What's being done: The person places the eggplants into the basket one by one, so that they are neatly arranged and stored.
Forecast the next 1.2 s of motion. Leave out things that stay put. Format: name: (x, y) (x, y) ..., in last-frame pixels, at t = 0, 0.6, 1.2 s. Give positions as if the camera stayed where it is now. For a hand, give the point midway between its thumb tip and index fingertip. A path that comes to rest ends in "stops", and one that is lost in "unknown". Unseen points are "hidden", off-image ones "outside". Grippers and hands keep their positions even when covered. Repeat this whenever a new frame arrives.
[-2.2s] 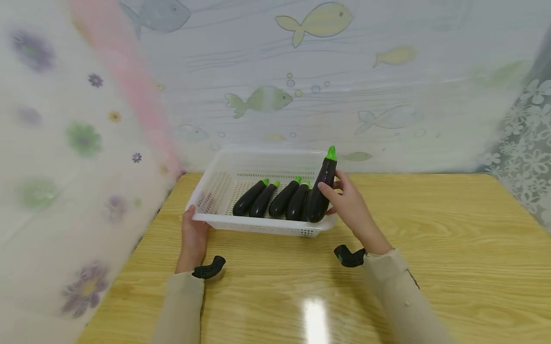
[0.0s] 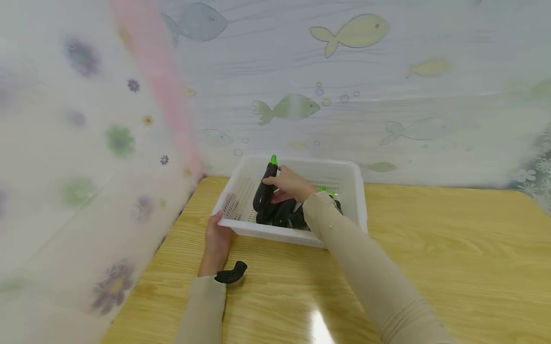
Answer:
dark purple eggplant with green stem: (266, 186) (252, 204) (252, 204)

